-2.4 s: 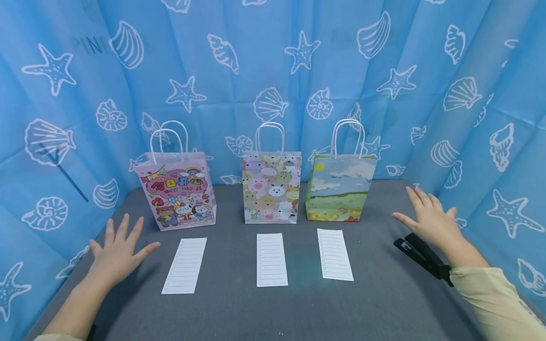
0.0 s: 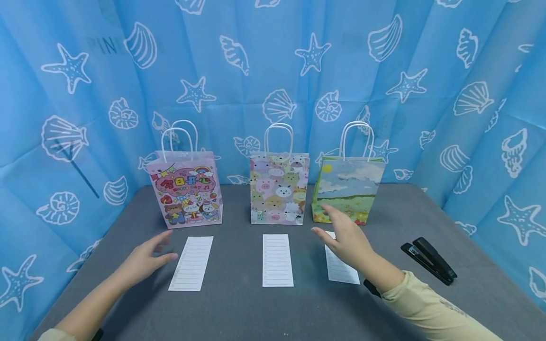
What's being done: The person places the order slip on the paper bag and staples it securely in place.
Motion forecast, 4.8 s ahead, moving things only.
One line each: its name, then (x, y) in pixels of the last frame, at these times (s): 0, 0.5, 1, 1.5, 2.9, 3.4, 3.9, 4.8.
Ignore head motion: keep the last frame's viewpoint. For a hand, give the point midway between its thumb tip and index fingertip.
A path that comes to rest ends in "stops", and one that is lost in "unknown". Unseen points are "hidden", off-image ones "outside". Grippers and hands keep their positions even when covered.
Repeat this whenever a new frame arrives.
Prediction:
white lined order slip: (191, 263) (191, 263) (191, 263) (191, 263) (191, 263) (191, 263) (192, 262) (192, 250)
left hand: (181, 244) (186, 245) (186, 244) (188, 243) (194, 243) (195, 246) (195, 248) (189, 226)
right hand: (322, 217) (298, 224) (273, 228) (252, 235) (213, 240) (214, 243) (214, 244) (212, 230)

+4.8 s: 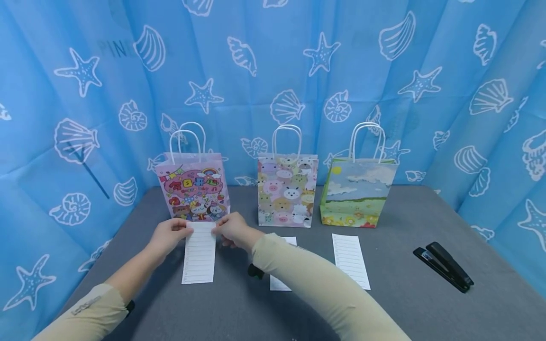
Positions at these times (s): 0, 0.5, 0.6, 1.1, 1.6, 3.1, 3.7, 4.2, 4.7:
white lined order slip: (200, 252) (198, 240) (197, 237) (195, 221) (192, 206) (192, 186) (197, 188) (200, 191) (201, 190)
pink cartoon paper bag: (195, 192) (195, 192) (195, 192) (195, 192) (195, 192) (195, 194) (200, 196) (203, 199) (204, 199)
left hand: (197, 227) (192, 217) (192, 214) (187, 200) (178, 184) (189, 164) (193, 167) stops
right hand: (219, 232) (217, 223) (217, 221) (213, 206) (208, 191) (206, 171) (211, 163) stops

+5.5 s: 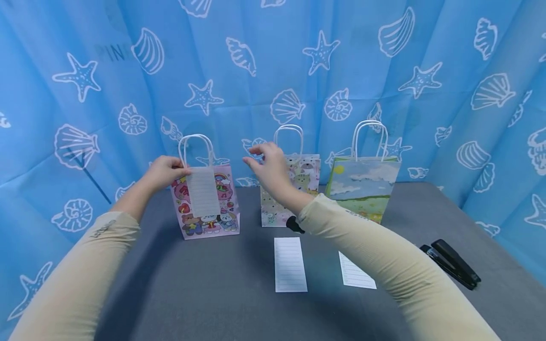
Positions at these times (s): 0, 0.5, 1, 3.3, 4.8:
right hand: (251, 156) (296, 153) (340, 153) unknown

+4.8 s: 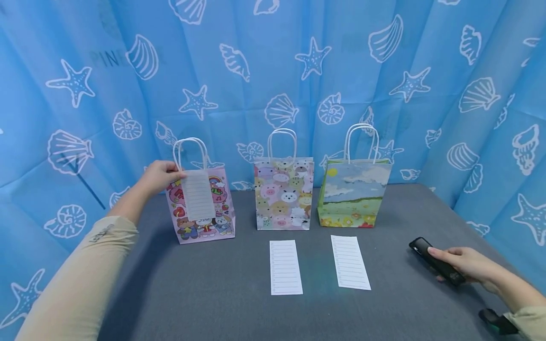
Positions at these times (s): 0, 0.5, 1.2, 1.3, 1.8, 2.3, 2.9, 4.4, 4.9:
black stapler: hidden (410, 243) (386, 237) (383, 237) (365, 233) (347, 229) (323, 217) (299, 225) (281, 215)

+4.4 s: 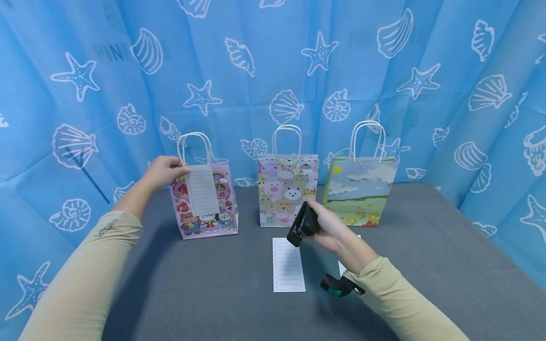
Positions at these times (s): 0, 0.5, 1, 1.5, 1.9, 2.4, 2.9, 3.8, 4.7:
black stapler: (303, 224) (284, 212) (268, 194) (247, 175) (235, 161) (213, 150) (198, 147) (195, 150) (195, 153)
right hand: (313, 201) (291, 200) (274, 186) (252, 172) (238, 161) (215, 149) (200, 148) (197, 149) (196, 153)

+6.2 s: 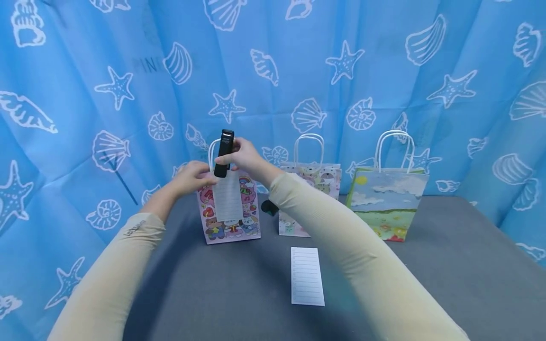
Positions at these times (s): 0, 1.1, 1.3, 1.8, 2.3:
black stapler: (224, 153) (288, 148) (297, 150) (327, 154) (360, 163)
left hand: (223, 176) (208, 171) (205, 173) (207, 185) (215, 192)
right hand: (227, 151) (293, 142) (303, 141) (339, 147) (374, 155)

